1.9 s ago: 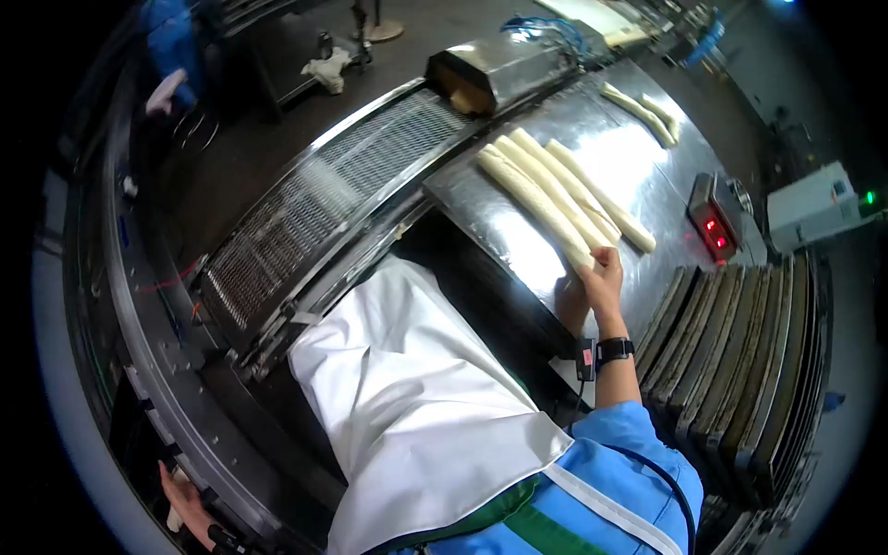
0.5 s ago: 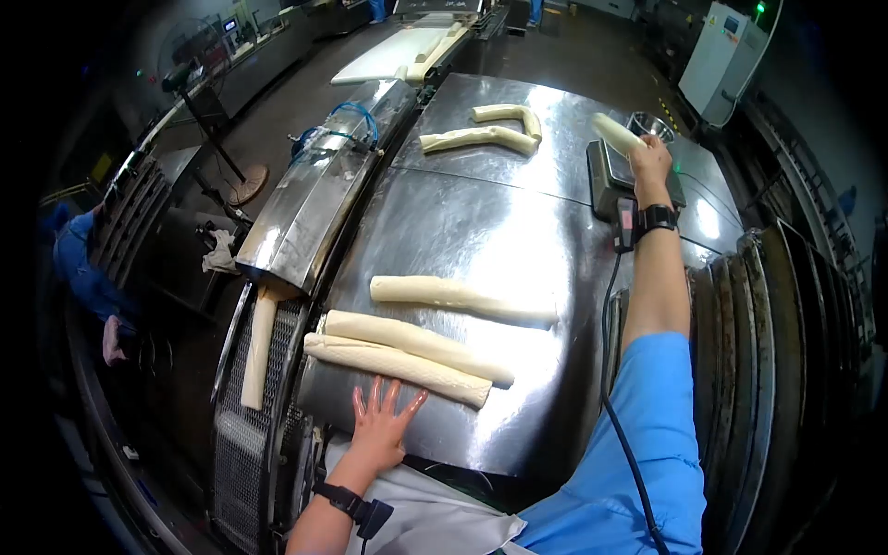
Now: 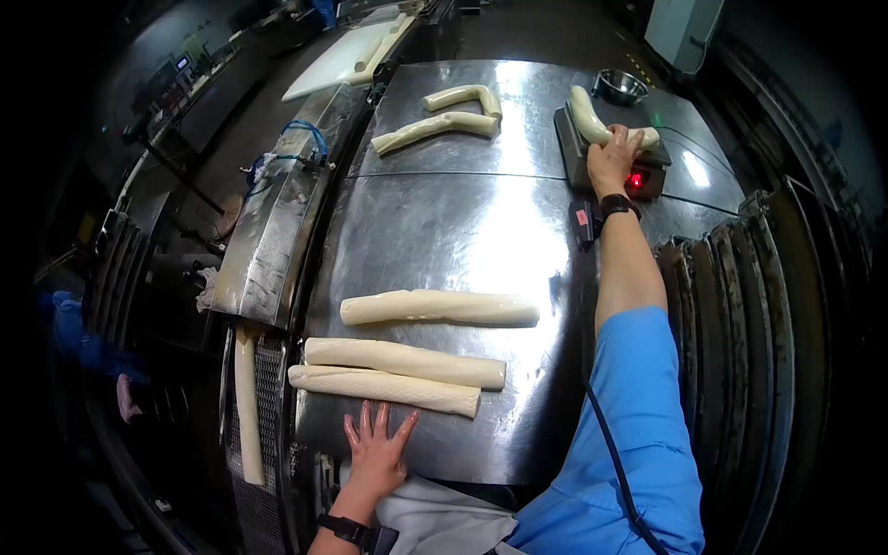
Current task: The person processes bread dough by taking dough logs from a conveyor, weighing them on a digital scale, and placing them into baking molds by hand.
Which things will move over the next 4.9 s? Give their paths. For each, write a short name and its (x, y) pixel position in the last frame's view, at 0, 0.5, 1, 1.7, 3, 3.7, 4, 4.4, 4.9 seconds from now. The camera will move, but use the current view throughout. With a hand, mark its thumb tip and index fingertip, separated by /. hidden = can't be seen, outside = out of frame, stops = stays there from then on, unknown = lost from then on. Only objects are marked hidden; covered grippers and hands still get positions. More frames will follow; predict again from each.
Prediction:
dough log: (599, 129) (589, 120) (562, 131) (568, 111) (627, 146) (586, 125) (493, 158) stops
dough log: (248, 405) (248, 405) (243, 458) (344, 419) (373, 341) stops
dough log: hidden hidden (247, 377) (247, 377) (246, 431) (246, 478) (248, 520) (328, 445) (324, 405)
left hand: (398, 459)/(416, 415) (392, 472)/(381, 423) (263, 495)/(236, 487) (358, 424)/(356, 427) (266, 489)/(233, 480) (260, 515)/(251, 511) (263, 525)/(257, 508) (222, 482)/(239, 460) (255, 459)/(231, 444)
right hand: (599, 144)/(610, 127) (540, 144)/(547, 104) (552, 150)/(553, 147) (576, 103)/(578, 107) (518, 173)/(526, 110) (589, 126)/(598, 120) (314, 360)/(280, 311) (370, 461)/(352, 432) (346, 416)/(311, 403)

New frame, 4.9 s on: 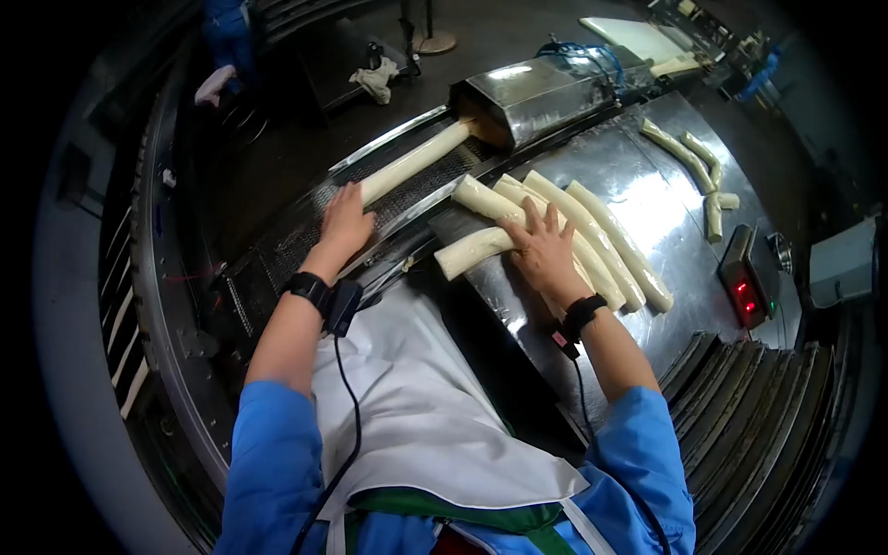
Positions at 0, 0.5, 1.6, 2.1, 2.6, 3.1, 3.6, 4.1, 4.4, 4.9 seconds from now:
dough log: (580, 243) (580, 243) (580, 243) (580, 243) (580, 243) (580, 243) (580, 243) (586, 219) (561, 230) (377, 264)
dough log: (552, 233) (552, 233) (552, 233) (552, 233) (552, 233) (552, 233) (552, 233) (552, 233) (542, 230) (348, 264)
dough log: (508, 229) (559, 247) (555, 229) (554, 234) (554, 234) (554, 234) (554, 234) (554, 234) (525, 235) (362, 275)
dough log: (409, 164) (387, 187) (324, 243) (397, 241) (533, 237) (531, 252) (531, 252) (531, 252) (504, 248) (339, 283)
dough log: hidden hidden (415, 148) (415, 148) (405, 150) (385, 163) (509, 241) (498, 248) (471, 248) (292, 303)
left hand: (365, 211)/(356, 180) (365, 218)/(357, 191) (293, 276)/(282, 276) (363, 289)/(382, 254) (397, 182)/(387, 156) (350, 200)/(341, 172) (517, 273)/(501, 258) (485, 250)/(494, 240) (488, 250)/(496, 252) (275, 286)/(299, 263)
right hand: (517, 252)/(504, 218) (557, 276)/(581, 243) (562, 294)/(586, 287) (431, 303)/(441, 262) (539, 315)/(561, 286) (588, 264)/(605, 244) (596, 242)/(610, 237) (590, 234)/(594, 230) (565, 239)/(559, 247) (384, 257)/(380, 230)

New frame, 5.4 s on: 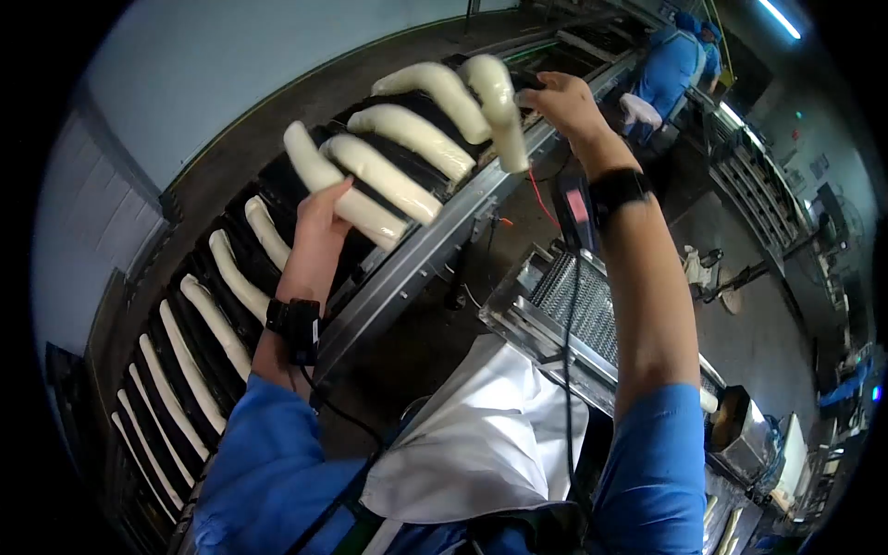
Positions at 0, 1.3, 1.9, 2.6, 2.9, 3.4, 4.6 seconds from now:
dough log: (497, 105) (435, 133) (444, 109) (446, 115) (428, 133) (430, 110) hidden
dough log: (437, 90) (381, 103) (381, 103) (412, 130) (408, 121) (408, 121) hidden
dough log: (412, 136) (367, 132) (367, 132) (367, 132) (367, 132) (367, 132) hidden
dough log: (382, 178) (324, 161) (324, 161) (324, 161) hidden hidden hidden
dough log: (337, 191) (296, 190) (296, 190) (296, 190) hidden hidden hidden
dough log: hidden (601, 97) (470, 96) (470, 96) (470, 96) (470, 96) hidden
dough log: hidden (695, 300) (695, 300) (687, 175) (616, 76) (478, 92) hidden
left hand: (354, 181)/(349, 183) (443, 124)/(426, 115) (434, 84)/(422, 91) (431, 120)/(407, 114) (422, 104)/(402, 98) (445, 125)/(424, 115) (560, 120)/(560, 108)
right hand: (522, 109)/(531, 86) (665, 94)/(658, 92) (652, 242)/(655, 234) (697, 182)/(701, 180) (682, 82)/(668, 73) (649, 156)/(643, 150) (675, 240)/(683, 230)

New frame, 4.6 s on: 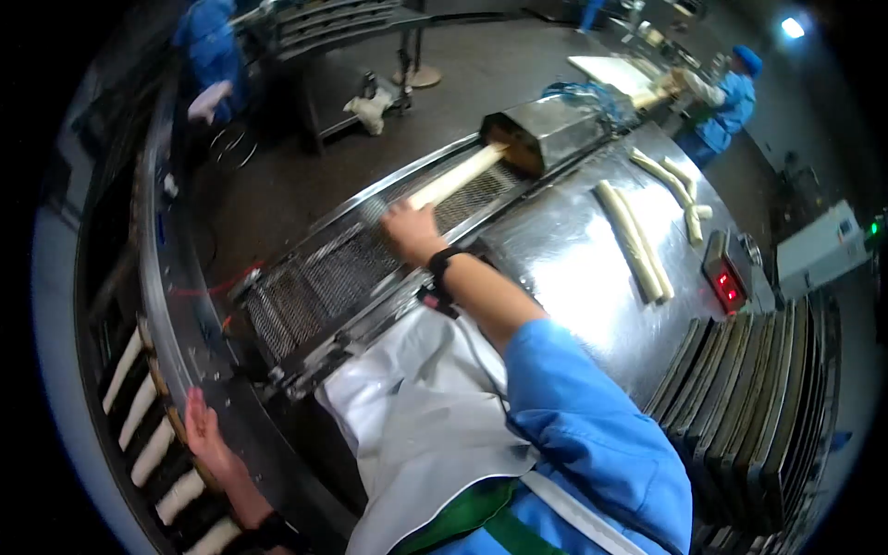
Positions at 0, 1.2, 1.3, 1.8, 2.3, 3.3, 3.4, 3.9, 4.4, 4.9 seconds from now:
dough log: (629, 241) (620, 212) (618, 216) (592, 229) (592, 229) (592, 229) (592, 229) (592, 229) (592, 229) (313, 304)
dough log: (645, 243) (635, 215) (633, 217) (615, 231) (615, 231) (615, 231) (615, 231) (615, 231) (615, 231) (295, 270)
dough log: (451, 180) (604, 219) (600, 224) (579, 245) (579, 245) (579, 245) (579, 245) (579, 245) (579, 245) (338, 324)
dough log: hidden (561, 158) (561, 158) (561, 158) (561, 158) (463, 206) (447, 218) (158, 553) outside (218, 551)
left hand: (207, 411)/(188, 392) (269, 375)/(258, 355) (278, 366)/(267, 347) (275, 360)/(266, 341) (348, 279)/(350, 260) (411, 249)/(401, 229) (406, 260)/(394, 250) (169, 480)/(168, 456) outside (218, 509)/(226, 527)
right hand: (401, 241)/(391, 219) (609, 251)/(637, 239) (604, 256)/(632, 236) (608, 272)/(644, 253) (599, 319)/(628, 287) (583, 300)/(591, 257) (584, 304)/(591, 264) (581, 290)/(597, 266) (554, 275)/(569, 269) (308, 329)/(302, 307)

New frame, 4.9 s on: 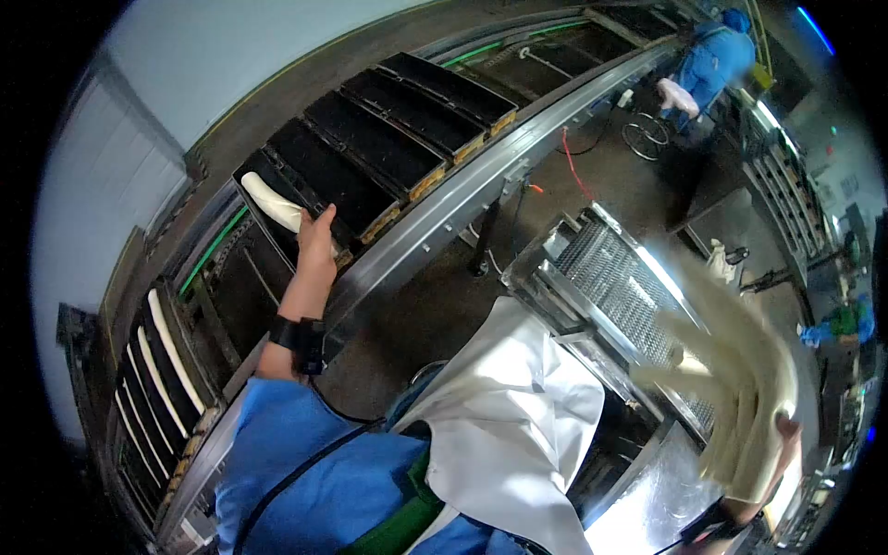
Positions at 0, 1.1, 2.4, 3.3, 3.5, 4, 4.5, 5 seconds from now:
dough log: (738, 382) (396, 124) (396, 124) hidden hidden hidden hidden hidden
dough log: (766, 368) (435, 99) (435, 99) hidden hidden hidden hidden hidden
dough log: (715, 398) (351, 156) (351, 156) hidden hidden hidden hidden hidden
dough log: (283, 210) (306, 174) (236, 244) hidden hidden hidden hidden hidden
dough log: hidden (677, 327) (394, 133) hidden hidden hidden hidden hidden
dough log: hidden hidden (705, 364) (685, 426) (669, 463) (662, 492) (689, 536) outside
left hand: (335, 204)/(302, 210) (367, 179)/(338, 172) (431, 146)/(436, 122) (423, 121)/(429, 95) (517, 141)/(537, 123) (676, 348)/(685, 356) (652, 434)/(661, 443) (609, 502)/(621, 526)
right hand: (721, 382)/(708, 354) (664, 294)/(676, 279) (657, 363)/(666, 351) (689, 445)/(698, 445) (645, 520)/(653, 521) (659, 491)/(674, 489) (688, 547)/(683, 542) outside

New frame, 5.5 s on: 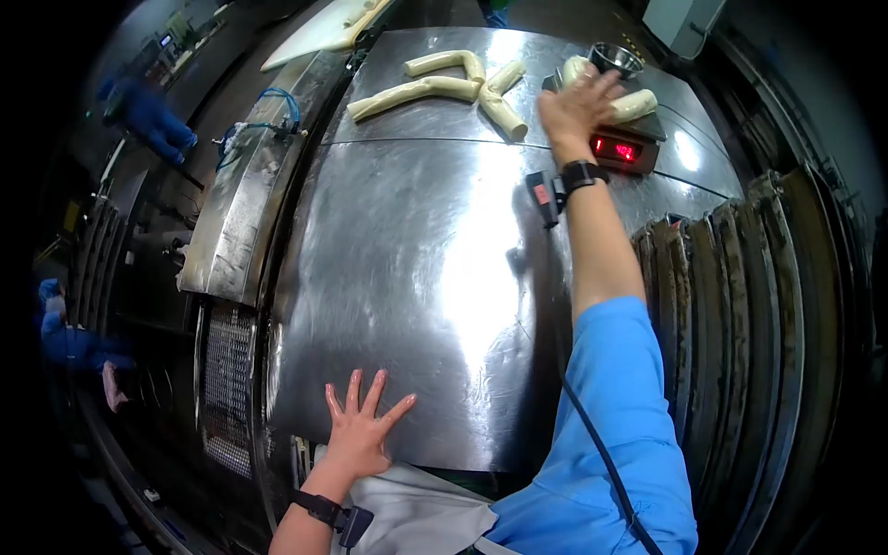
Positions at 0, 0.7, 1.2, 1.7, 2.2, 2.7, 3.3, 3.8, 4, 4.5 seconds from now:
dough log: (602, 100) (578, 120) (329, 371) (285, 480) (303, 473) (318, 466) (289, 477) (251, 463) (251, 452) (362, 357)
left hand: (382, 448)/(414, 400) (386, 452)/(411, 402) (273, 390)/(283, 359) (305, 482)/(270, 457) (310, 479)/(284, 463) (323, 486)/(302, 471) (168, 469)/(194, 481) (118, 489)/(148, 509) (116, 481)/(145, 498) (318, 419)/(288, 383)
right hand: (555, 93)/(590, 66) (555, 141)/(555, 131) (345, 404)/(323, 366) (262, 521)/(237, 501) (259, 485)/(256, 489) (263, 390)/(250, 392) (317, 513)/(284, 479) (385, 425)/(372, 413) (398, 411)/(388, 397) (395, 374)/(388, 352)

